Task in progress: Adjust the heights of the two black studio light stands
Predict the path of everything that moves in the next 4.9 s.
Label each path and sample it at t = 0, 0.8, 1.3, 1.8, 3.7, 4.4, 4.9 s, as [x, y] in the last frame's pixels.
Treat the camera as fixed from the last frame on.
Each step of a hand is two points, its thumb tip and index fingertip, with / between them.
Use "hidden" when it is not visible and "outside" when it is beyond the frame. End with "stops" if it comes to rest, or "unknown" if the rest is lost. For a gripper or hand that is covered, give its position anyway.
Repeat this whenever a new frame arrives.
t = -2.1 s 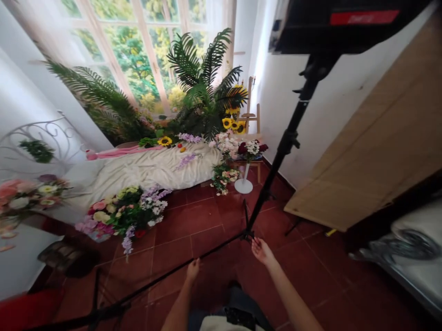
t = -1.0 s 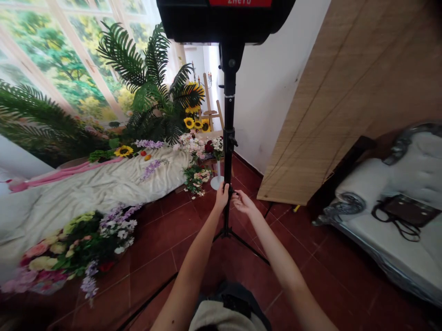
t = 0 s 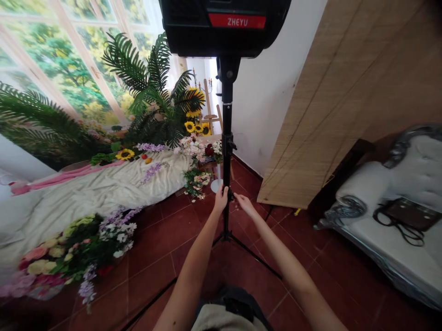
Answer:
black ZHEYU studio light on stand: [227, 143] [230, 141] [232, 137] [231, 150] [229, 155] stops
right hand: [234, 192]/[234, 199] [219, 156]/[230, 145] [215, 148]/[225, 135] [218, 167]/[225, 159] [234, 198]/[238, 193] [234, 197]/[236, 198] unknown

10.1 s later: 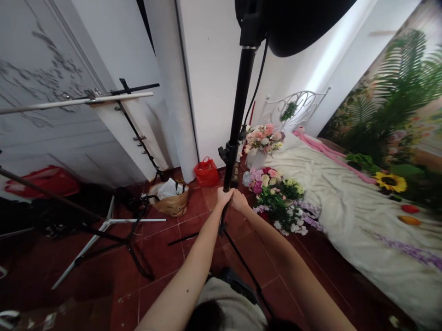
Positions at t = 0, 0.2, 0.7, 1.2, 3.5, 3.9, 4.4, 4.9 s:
black dome lamp on stand: [231, 150] [231, 150] [231, 151] [233, 154] [232, 165] stops
right hand: [232, 198]/[231, 192] [234, 199]/[233, 190] [236, 205]/[241, 192] [222, 163]/[232, 148] [229, 200]/[233, 191] [232, 194]/[231, 189] [235, 189]/[235, 189] unknown

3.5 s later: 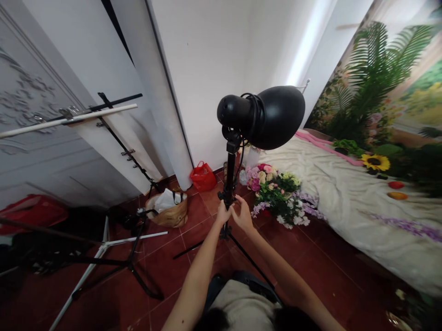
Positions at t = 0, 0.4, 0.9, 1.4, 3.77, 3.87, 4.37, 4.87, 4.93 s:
right hand: [233, 207]/[236, 197] [234, 200]/[233, 194] [236, 194]/[237, 193] unknown

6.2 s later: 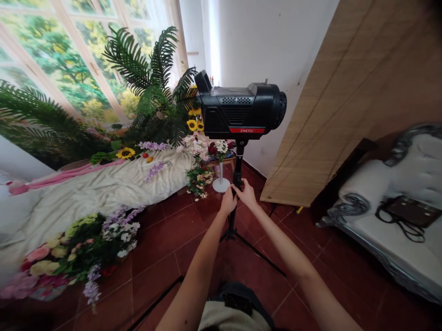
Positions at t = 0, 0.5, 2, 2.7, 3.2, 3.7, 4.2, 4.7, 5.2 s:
black ZHEYU studio light on stand: [240, 153] [241, 148] [242, 142] [242, 144] stops
right hand: [234, 186]/[238, 181] [232, 181]/[235, 178] [233, 157]/[237, 151] [244, 199]/[242, 201] [245, 200]/[240, 194] [246, 198]/[243, 191] [248, 198]/[246, 192] [248, 191]/[246, 201] [245, 195]/[252, 198]

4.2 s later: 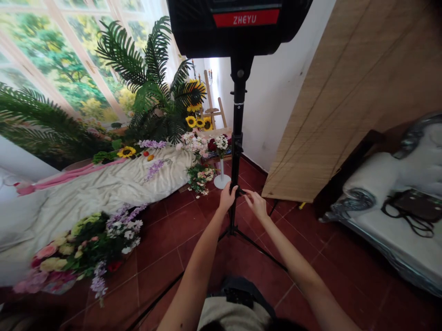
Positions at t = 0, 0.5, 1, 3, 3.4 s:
left hand: [236, 186]/[235, 182] [237, 186]/[236, 182] [237, 186]/[236, 182] outside outside
right hand: [245, 195]/[244, 190] [246, 188]/[244, 199] [243, 192]/[250, 195] outside outside

